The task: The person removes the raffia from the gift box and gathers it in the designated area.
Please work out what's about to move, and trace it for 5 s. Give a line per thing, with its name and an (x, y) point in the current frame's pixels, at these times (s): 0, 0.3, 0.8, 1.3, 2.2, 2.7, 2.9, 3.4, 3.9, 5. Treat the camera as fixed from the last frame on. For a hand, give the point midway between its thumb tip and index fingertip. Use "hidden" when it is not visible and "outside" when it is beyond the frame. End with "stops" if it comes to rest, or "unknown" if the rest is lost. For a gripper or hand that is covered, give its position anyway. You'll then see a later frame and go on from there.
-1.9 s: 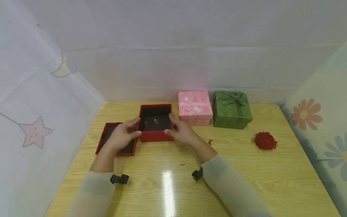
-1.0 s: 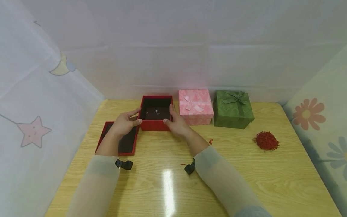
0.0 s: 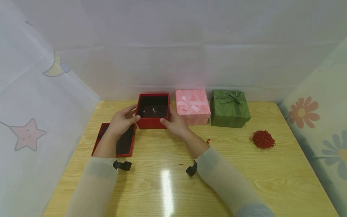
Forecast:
pink gift box base: (193, 119) (193, 119) (193, 119) (193, 119) (195, 121) (193, 121) (193, 121) (193, 125) (193, 132) (192, 154)
pink lid with bow: (192, 103) (192, 103) (192, 103) (192, 103) (192, 104) (192, 104) (192, 104) (192, 107) (192, 113) (190, 132)
left hand: (134, 110) (136, 108) (149, 111) (164, 115) (175, 115) (175, 115) (174, 115) (173, 118) (172, 124) (168, 146)
right hand: (162, 111) (165, 111) (177, 109) (193, 109) (200, 110) (200, 112) (200, 112) (202, 115) (203, 123) (203, 145)

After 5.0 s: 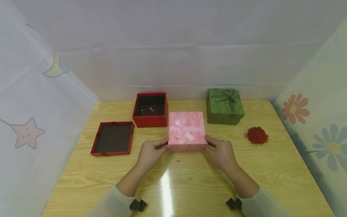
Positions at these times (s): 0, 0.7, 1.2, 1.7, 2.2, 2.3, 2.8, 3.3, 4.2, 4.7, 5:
left hand: (165, 142) (163, 150) (163, 149) (163, 148) (163, 147) (163, 147) (164, 146) (164, 147) (163, 143) (160, 141) (158, 139)
right hand: (199, 141) (198, 148) (199, 147) (199, 146) (199, 145) (199, 145) (201, 145) (200, 145) (200, 144) (200, 139) (201, 137)

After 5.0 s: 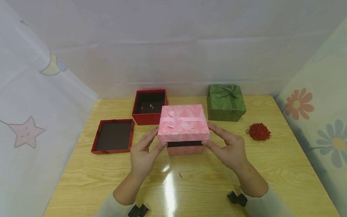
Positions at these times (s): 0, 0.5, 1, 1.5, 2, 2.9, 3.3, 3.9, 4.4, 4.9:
pink lid with bow: (184, 123) (182, 127) (177, 132) (169, 132) (160, 135) (134, 145) (122, 147) (109, 157) (99, 165) (93, 173)
left hand: (157, 137) (154, 139) (149, 139) (142, 143) (136, 148) (107, 158) (97, 161) (85, 169) (75, 179) (70, 185)
right hand: (201, 135) (204, 134) (197, 138) (188, 144) (178, 146) (153, 155) (142, 157) (126, 163) (115, 170) (109, 176)

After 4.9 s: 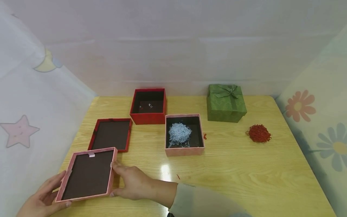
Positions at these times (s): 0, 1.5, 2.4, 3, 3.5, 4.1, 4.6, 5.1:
left hand: (65, 186) (62, 185) (74, 167) (97, 159) (121, 148) (149, 142) (162, 137) (164, 136)
right hand: (105, 177) (103, 176) (112, 165) (125, 157) (144, 146) (167, 133) (173, 128) (171, 130)

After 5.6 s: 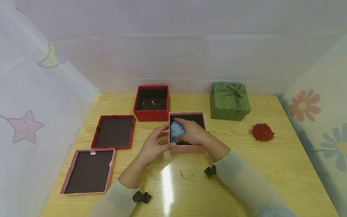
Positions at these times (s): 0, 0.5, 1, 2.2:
light blue raffia bunch: (177, 130) (177, 132) (177, 134) (185, 124)
right hand: (170, 129) (169, 133) (170, 135) (182, 122)

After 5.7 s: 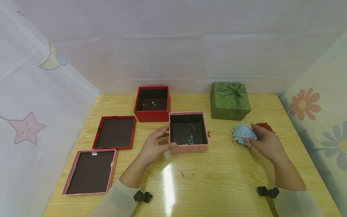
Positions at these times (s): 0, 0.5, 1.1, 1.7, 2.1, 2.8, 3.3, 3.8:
pink gift box base: (189, 132) (189, 132) (189, 132) (191, 131) (191, 130) (191, 123) (192, 116) (192, 109)
right hand: (244, 132) (244, 129) (227, 130) (202, 135) (201, 134) (200, 126) (201, 117) (200, 108)

